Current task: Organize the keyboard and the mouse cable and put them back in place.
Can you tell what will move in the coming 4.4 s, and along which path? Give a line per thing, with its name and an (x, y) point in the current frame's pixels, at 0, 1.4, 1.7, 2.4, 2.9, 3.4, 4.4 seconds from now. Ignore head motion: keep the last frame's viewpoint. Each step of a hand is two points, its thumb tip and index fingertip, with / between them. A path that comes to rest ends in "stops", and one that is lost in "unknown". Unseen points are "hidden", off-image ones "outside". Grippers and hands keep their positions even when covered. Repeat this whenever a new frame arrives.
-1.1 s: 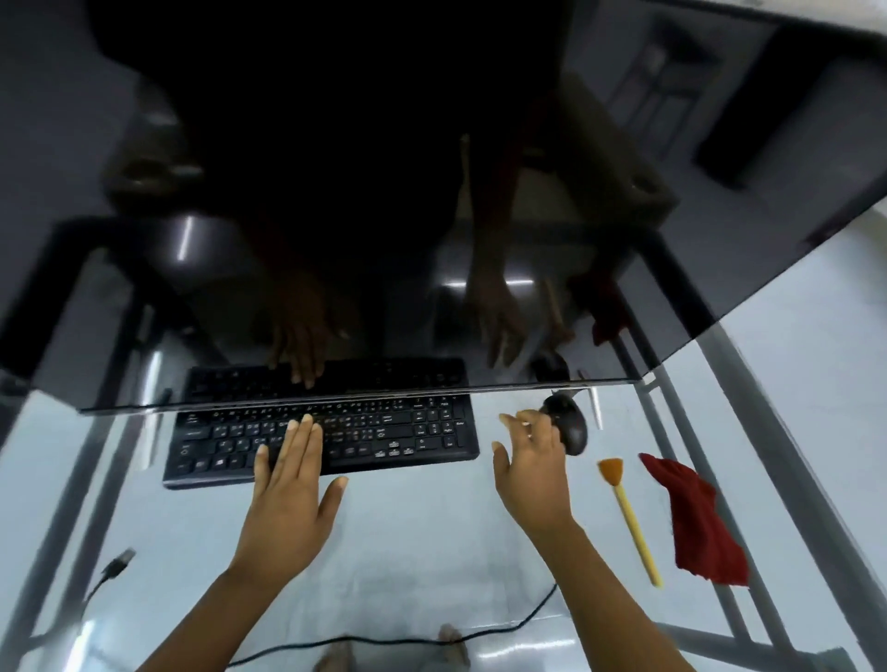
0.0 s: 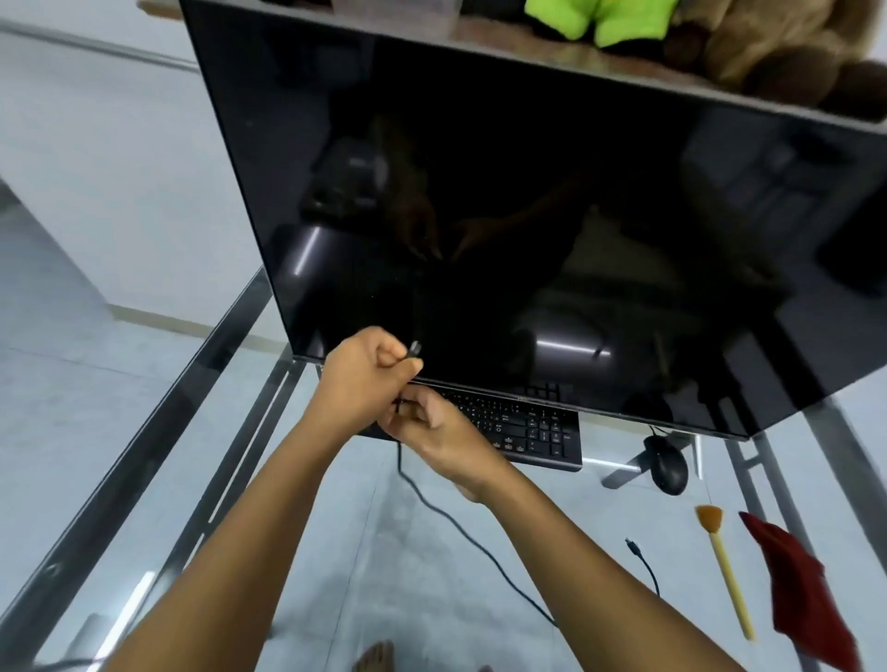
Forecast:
black USB cable: (457, 527) outside outside outside (787, 332) (750, 345) (697, 418)
left hand: (415, 360)/(404, 360) (704, 175)/(666, 291) outside/(730, 51) (810, 135)/(765, 258) (707, 212)/(707, 295) (693, 246)/(721, 354) (653, 397)/(673, 403)
right hand: (378, 420)/(377, 402) (821, 130)/(758, 160) (671, 247)/(639, 284) (716, 217)/(684, 236) (661, 310)/(652, 310) (677, 336)/(656, 329) (674, 409)/(670, 389)

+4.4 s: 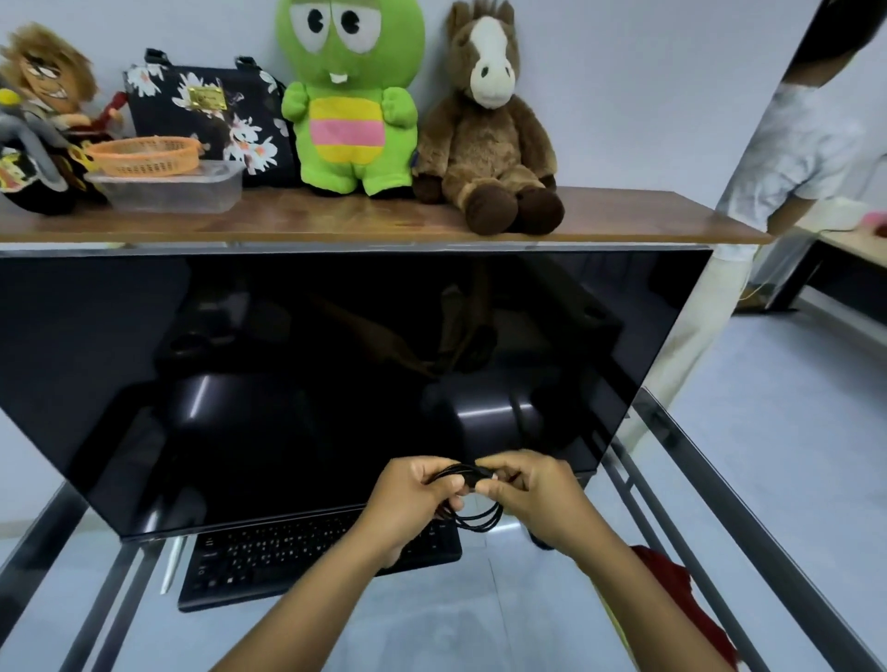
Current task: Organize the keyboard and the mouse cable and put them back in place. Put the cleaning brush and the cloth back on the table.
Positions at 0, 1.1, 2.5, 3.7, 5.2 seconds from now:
black USB cable: (468, 496) (479, 515) (492, 519) (492, 519) hidden
yellow cleaning brush: hidden (604, 589) (613, 600) (597, 558) (608, 189)
dark red cloth: (679, 593) (679, 593) (672, 603) (683, 565) (683, 180)
left hand: (457, 479)/(473, 480) (490, 572)/(480, 521) (597, 565)/(573, 567) (599, 529)/(587, 542) (602, 168)/(587, 188)
right hand: (477, 485)/(470, 467) (500, 521)/(500, 523) (667, 554)/(665, 553) (673, 526)/(670, 519) (643, 138)/(641, 142)

